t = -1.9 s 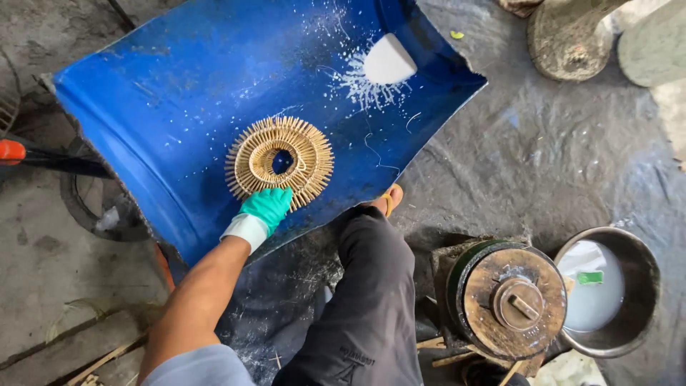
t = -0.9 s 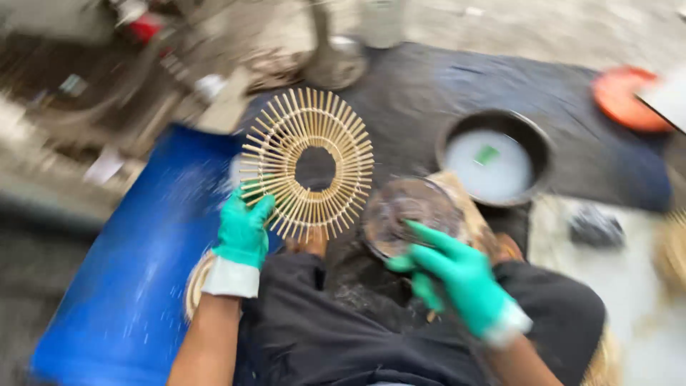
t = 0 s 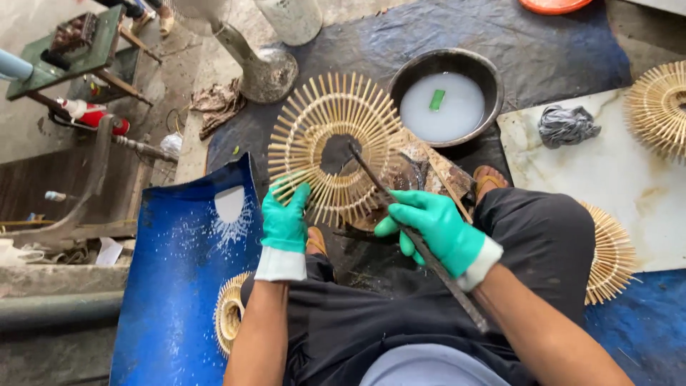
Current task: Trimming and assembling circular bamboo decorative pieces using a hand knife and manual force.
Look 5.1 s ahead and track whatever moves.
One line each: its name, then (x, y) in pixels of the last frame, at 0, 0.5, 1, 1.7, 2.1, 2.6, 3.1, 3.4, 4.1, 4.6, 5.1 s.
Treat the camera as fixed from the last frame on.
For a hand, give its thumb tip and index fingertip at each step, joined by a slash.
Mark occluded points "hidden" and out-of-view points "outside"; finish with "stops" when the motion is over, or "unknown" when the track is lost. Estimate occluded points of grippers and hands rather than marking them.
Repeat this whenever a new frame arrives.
long dark metal knife: (416, 236) (411, 234) (409, 231) (418, 249) (403, 243) (424, 255) (407, 241) stops
right hand: (394, 214)/(380, 202) (389, 206)/(371, 197) (386, 211)/(371, 196) (383, 218)/(368, 204) (382, 221)/(366, 209) (385, 215)/(371, 202) (383, 212)/(367, 204) (383, 212)/(368, 200) (382, 215)/(366, 207) (381, 211)/(367, 201) (382, 220)/(367, 206)

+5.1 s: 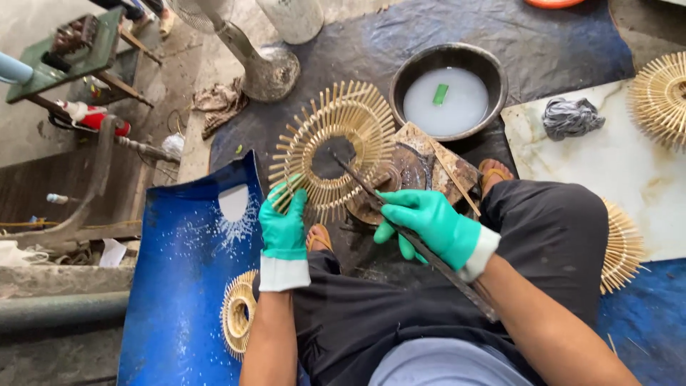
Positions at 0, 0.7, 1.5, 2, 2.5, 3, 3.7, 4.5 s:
long dark metal knife: (414, 236) (415, 232) (414, 238) (433, 253) (417, 239) (416, 233) (425, 244) (414, 231)

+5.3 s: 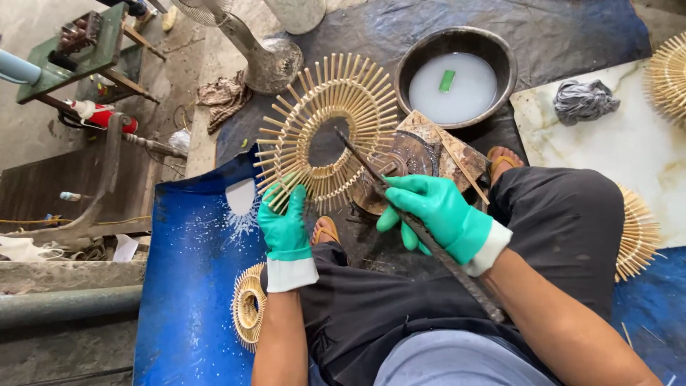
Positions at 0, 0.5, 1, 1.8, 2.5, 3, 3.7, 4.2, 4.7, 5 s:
round spoked bamboo ring: (327, 134) (334, 135) (336, 133) (338, 140) (347, 142) (342, 147) (339, 155) (326, 163) (375, 202) (362, 190)
long dark metal knife: (418, 224) (423, 228) (419, 230) (439, 246) (422, 239) (428, 240) (432, 237) (460, 190) (449, 184) (427, 165)
left hand: (301, 190)/(291, 179) (302, 190)/(291, 179) (302, 187)/(292, 176) (303, 191)/(293, 180) (310, 188)/(294, 171) (310, 189)/(299, 178) (303, 196)/(294, 187) (300, 201)/(291, 192) (362, 238)/(364, 216) (362, 233)/(339, 210)
right hand: (391, 201)/(375, 193) (390, 207)/(374, 202) (389, 206)/(372, 199) (393, 202)/(378, 195) (393, 204)/(375, 202) (393, 197)/(381, 207) (392, 210)/(378, 205) (446, 164)/(422, 161) (433, 165)/(435, 182) (407, 170)/(413, 177)

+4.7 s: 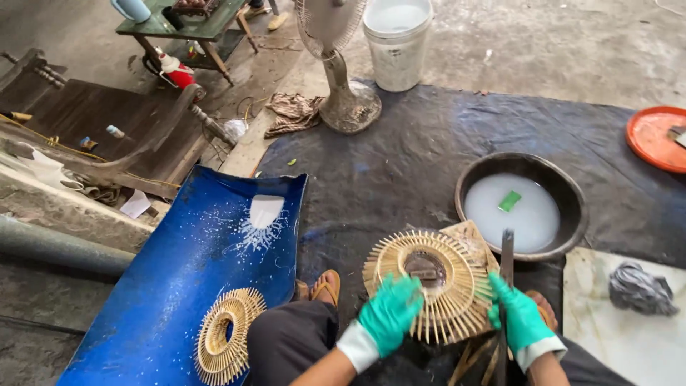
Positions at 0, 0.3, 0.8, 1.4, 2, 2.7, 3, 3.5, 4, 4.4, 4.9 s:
round spoked bamboo ring: (427, 284) (416, 263) (408, 249) (408, 244) (415, 278) (416, 289) (411, 289) (417, 271) (408, 270) stops
long dark metal knife: (505, 306) (490, 275) (473, 247) (472, 246) (481, 277) (515, 293) (498, 294) (476, 292) (474, 285) (500, 296) (476, 347)
round wooden turntable with hub: (424, 274) (424, 274) (424, 274) (408, 244) (414, 269) (416, 282) (411, 283) (419, 267) (409, 269) stops
left hand: (402, 315)/(416, 297) (400, 306)/(387, 272) (368, 269)/(352, 256) (415, 258)/(414, 230) (426, 285)/(430, 257) (423, 293)/(423, 277) (421, 300)/(415, 265) (425, 272)/(433, 267) (408, 292)/(408, 260) (406, 292)/(408, 264) (400, 293)/(411, 270)
right hand: (498, 280)/(489, 294) (467, 267)/(469, 277) (455, 246)/(457, 249) (454, 242)/(458, 248) (462, 275)/(465, 284) (490, 293)/(491, 304) (475, 290)/(482, 305) (456, 289)/(464, 302) (454, 274)/(463, 291) (498, 273)/(479, 287) (477, 317)/(466, 312)

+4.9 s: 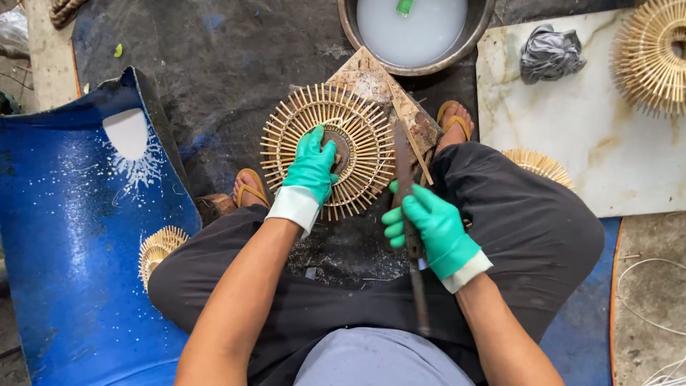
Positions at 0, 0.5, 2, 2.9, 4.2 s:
left hand: (327, 178)/(330, 146) (334, 176)/(334, 150) (328, 176)/(327, 139) (336, 170)/(322, 135) (343, 164)/(322, 128)
right hand: (407, 197)/(396, 187) (402, 207)/(392, 196) (403, 195)/(400, 183) (415, 199)/(411, 188) (407, 185)/(405, 171)

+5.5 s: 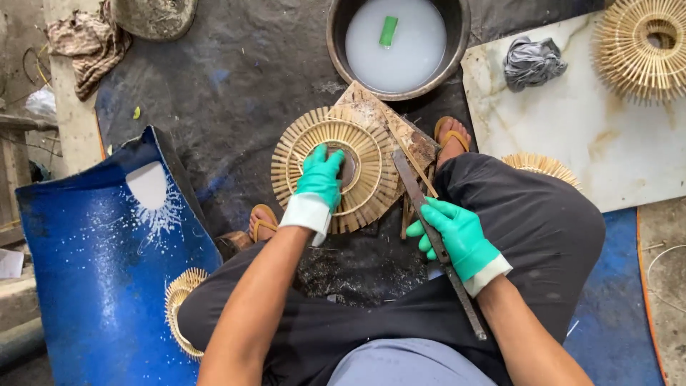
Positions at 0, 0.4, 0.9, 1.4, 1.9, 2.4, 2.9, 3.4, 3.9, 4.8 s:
round spoked bamboo ring: (334, 169) (342, 174) (338, 172) (335, 173) (337, 177) (337, 172) (334, 170) (336, 176) (337, 180) (325, 182)
long dark metal knife: (438, 244) (418, 243) (441, 245) (438, 250) (433, 243) (440, 248) (433, 264) (438, 261) (429, 250) (483, 200)
round wooden turntable with hub: (337, 167) (345, 171) (341, 170) (338, 171) (338, 173) (339, 170) (337, 169) (338, 174) (340, 179) (329, 180)
left hand: (339, 186)/(338, 152) (353, 188)/(342, 157) (348, 188)/(335, 152) (346, 187)/(341, 154) (347, 197)/(347, 160) (350, 192)/(342, 153) (356, 186)/(334, 150) (350, 182)/(341, 155) (349, 199)/(333, 163) (339, 197)/(320, 164)
right hand: (425, 210)/(418, 202) (405, 207)/(398, 200) (431, 211)/(418, 209) (426, 214)/(416, 209) (423, 207)/(416, 199) (429, 216)/(423, 208) (421, 227)/(410, 222) (426, 220)/(413, 217) (418, 216)/(413, 208) (424, 197)/(410, 192)

